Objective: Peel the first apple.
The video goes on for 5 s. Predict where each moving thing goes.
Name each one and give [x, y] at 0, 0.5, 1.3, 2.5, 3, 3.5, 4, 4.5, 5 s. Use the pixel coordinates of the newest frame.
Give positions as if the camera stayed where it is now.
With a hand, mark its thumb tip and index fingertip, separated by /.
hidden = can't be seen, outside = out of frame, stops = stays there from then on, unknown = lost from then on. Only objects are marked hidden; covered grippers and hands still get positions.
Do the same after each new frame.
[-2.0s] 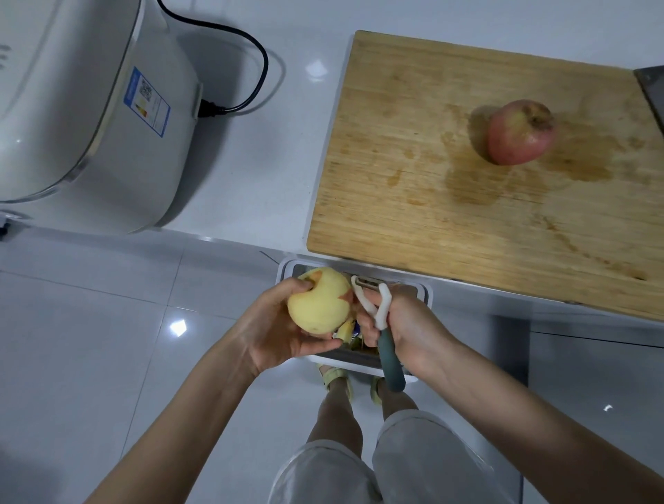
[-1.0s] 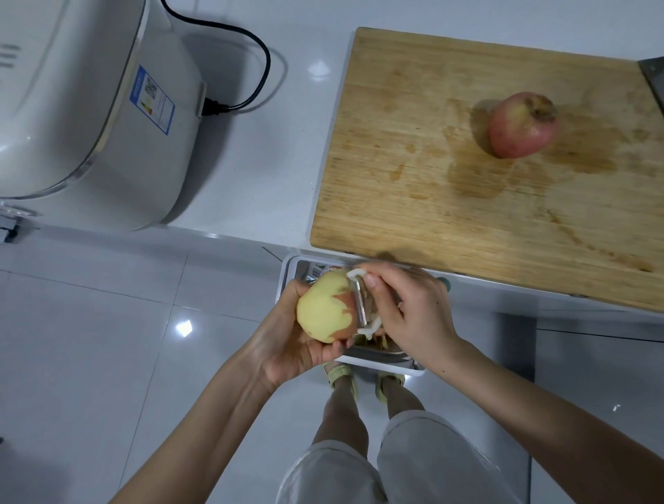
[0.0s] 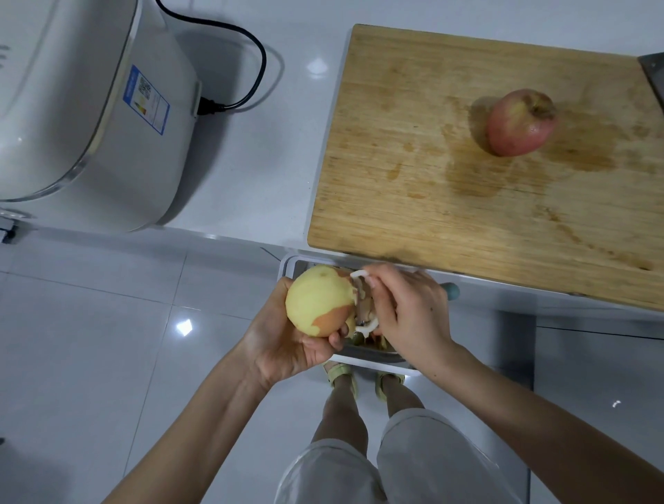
peeled yellow apple: [321, 300] [325, 298] [320, 297] [322, 305] [324, 311] [313, 300] [322, 303] [333, 317] [324, 293]
white peeler with teal handle: [390, 298] [401, 341] [380, 291] [379, 303] [377, 294] [392, 307] [393, 333] [389, 296] [392, 310]
left hand: [319, 286]/[354, 306] [324, 294]/[344, 282] [321, 281]/[341, 281] [317, 293]/[341, 294] [329, 281]/[351, 308] [309, 269]/[350, 295] [315, 268]/[342, 288] [333, 283]/[350, 297] [309, 259]/[347, 281]
right hand: [378, 277]/[366, 277] [375, 314]/[364, 339] [357, 263]/[355, 272] [370, 273]/[347, 272] [354, 274]/[337, 271] [377, 294]/[373, 309] [363, 298]/[352, 308] [364, 276]/[363, 290] [379, 291]/[381, 314]

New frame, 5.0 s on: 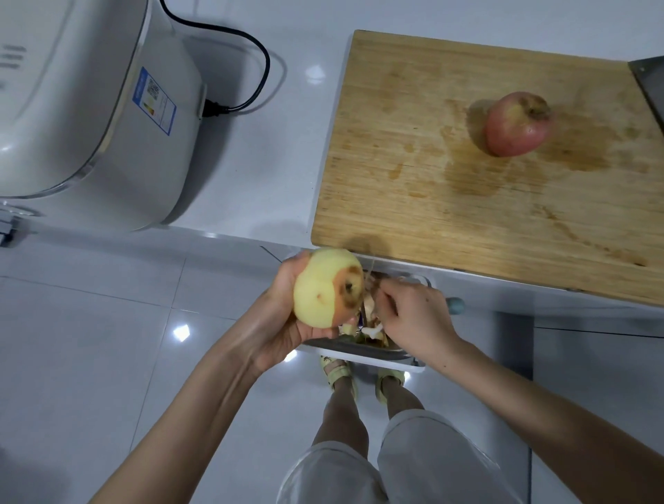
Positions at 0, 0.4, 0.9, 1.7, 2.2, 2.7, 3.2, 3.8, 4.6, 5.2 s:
peeled yellow apple: [329, 288] [338, 289] [338, 298] [332, 304] [329, 294] [327, 295] [344, 301] [338, 298] [336, 314] [330, 309]
white peeler with teal handle: [394, 306] [385, 320] [391, 283] [391, 284] [386, 298] [387, 305] [387, 334] [385, 307] [391, 294] [392, 300]
left hand: [313, 255]/[351, 276] [351, 303]/[338, 253] [364, 324]/[348, 266] [356, 347]/[338, 271] [347, 337]/[330, 259] [348, 343]/[327, 258] [372, 336]/[352, 269] [360, 321]/[350, 266] [353, 359]/[349, 286] [354, 344]/[343, 287]
right hand: [382, 288]/[383, 310] [368, 295]/[367, 301] [370, 259]/[354, 260] [378, 273]/[353, 267] [377, 278]/[379, 305] [386, 287]/[381, 307] [363, 297]/[362, 309] [374, 275]/[371, 311] [361, 273]/[361, 281] [372, 278]/[357, 283]

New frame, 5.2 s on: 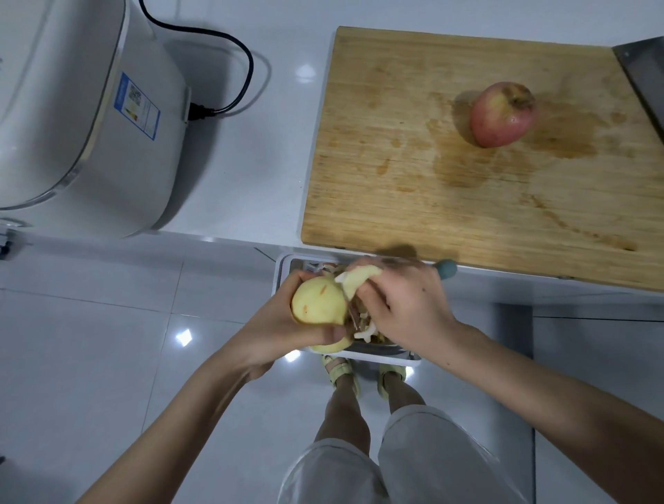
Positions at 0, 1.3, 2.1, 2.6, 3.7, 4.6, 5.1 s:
peeled yellow apple: [321, 307] [323, 298] [319, 318] [316, 311] [311, 304] [320, 315] [297, 303]
white peeler with teal handle: [382, 295] [371, 299] [360, 281] [366, 281] [378, 287] [376, 289] [384, 285]
left hand: [344, 340]/[333, 284] [318, 281]/[323, 270] [329, 320]/[343, 292] [328, 323]/[324, 293] [321, 301]/[329, 273] [327, 303]/[346, 292] [298, 289]/[338, 283]
right hand: [361, 274]/[347, 280] [364, 280]/[363, 303] [325, 269]/[332, 277] [338, 257]/[338, 268] [364, 275]/[349, 276] [365, 280]/[352, 280] [380, 278]/[361, 271]

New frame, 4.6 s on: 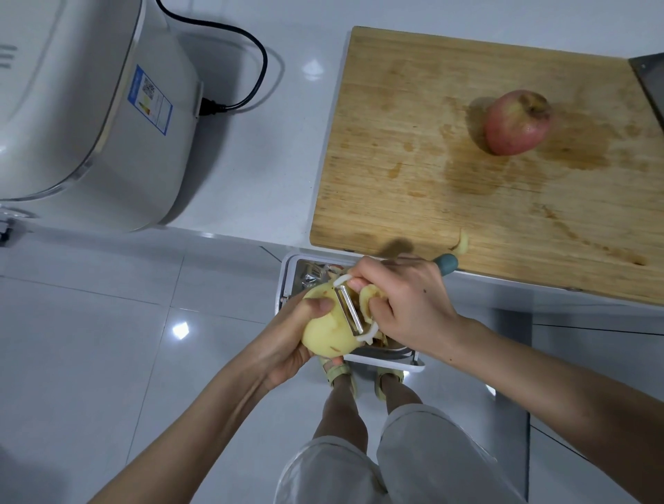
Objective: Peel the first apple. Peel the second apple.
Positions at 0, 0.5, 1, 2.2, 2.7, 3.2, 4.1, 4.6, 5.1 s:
peeled yellow apple: [332, 321] [314, 308] [318, 302] [333, 243] [390, 168] [414, 157] [407, 149] stops
red apple: [518, 122] [518, 122] [518, 122] [518, 122] [518, 122] [518, 122] [532, 178] [377, 265] [315, 309]
white peeler with teal handle: [386, 295] [393, 291] [422, 301] [424, 312] [497, 281] [539, 241] [576, 203] [417, 266] [357, 264]
left hand: [337, 307]/[354, 296] [311, 294]/[347, 288] [341, 303]/[329, 276] [340, 212]/[350, 223] [414, 193]/[392, 137] [432, 185]/[432, 124] [569, 206]/[536, 146] [370, 233]/[383, 247] [324, 269]/[341, 290]
right hand: [375, 286]/[362, 285] [390, 284]/[370, 276] [409, 299]/[404, 279] [396, 276]/[387, 287] [490, 236]/[475, 244] [520, 199]/[494, 212] [569, 169]/[560, 171] [416, 243]/[402, 261] [316, 256]/[318, 258]

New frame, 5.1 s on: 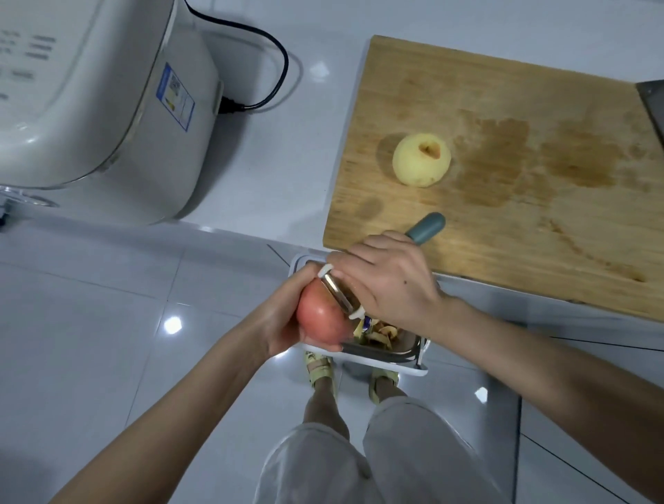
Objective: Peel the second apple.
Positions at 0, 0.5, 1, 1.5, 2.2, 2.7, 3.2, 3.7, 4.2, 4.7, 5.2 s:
red apple: [328, 311] [316, 317] [311, 288] [333, 293] [341, 308] [339, 315] [320, 290] [331, 307] [322, 303] [325, 317] [315, 307]
white peeler with teal handle: [373, 269] [364, 284] [387, 330] [381, 322] [383, 271] [376, 280] [375, 291] [371, 295] [395, 292] [381, 282] [389, 292]
left hand: [340, 272]/[354, 293] [320, 280]/[340, 299] [307, 275]/[316, 259] [311, 255]/[335, 259] [340, 264]/[364, 292] [335, 277]/[359, 296] [312, 266]/[330, 263] [338, 269]/[357, 278] [325, 270]/[343, 282] [330, 277]/[352, 308] [322, 268]/[346, 299]
right hand: [334, 259]/[335, 261] [340, 262]/[336, 268] [359, 304]/[347, 321] [359, 291]/[363, 308] [346, 253]/[357, 257] [346, 258]/[355, 263] [370, 260]/[375, 282] [332, 284]/[338, 274] [369, 255]/[368, 258] [345, 266]/[358, 277] [382, 283]/[367, 284]

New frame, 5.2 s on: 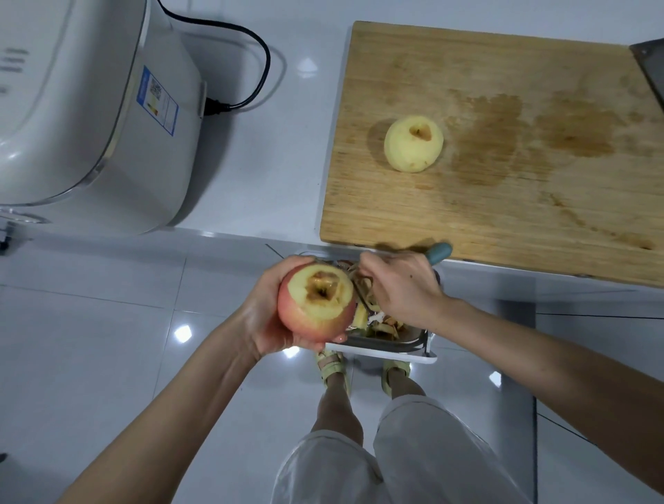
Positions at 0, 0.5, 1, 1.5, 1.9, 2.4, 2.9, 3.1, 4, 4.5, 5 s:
red apple: [317, 301] [334, 296] [335, 296] [345, 297] [340, 302] [332, 289] [340, 301] [345, 303] [324, 294] [331, 297] [337, 303]
white peeler with teal handle: [392, 281] [393, 327] [394, 292] [402, 296] [382, 287] [423, 306] [393, 285] [400, 287] [420, 301] [395, 285] [393, 279]
left hand: [320, 261]/[348, 291] [352, 286]/[351, 276] [345, 282]/[353, 283] [349, 284]/[365, 286] [352, 296]/[362, 295] [337, 275]/[343, 287] [353, 280]/[355, 281] [355, 278]/[358, 289] [335, 275]/[333, 284] [341, 281]/[345, 293] [344, 277]/[353, 301]
right hand: [384, 272]/[369, 274] [372, 289]/[370, 302] [366, 281]/[369, 285] [396, 292]/[376, 280] [376, 259]/[375, 274] [400, 295]/[395, 279] [369, 268]/[364, 276] [378, 272]/[370, 275] [385, 281]/[396, 304] [362, 262]/[367, 272] [353, 256]/[363, 268]

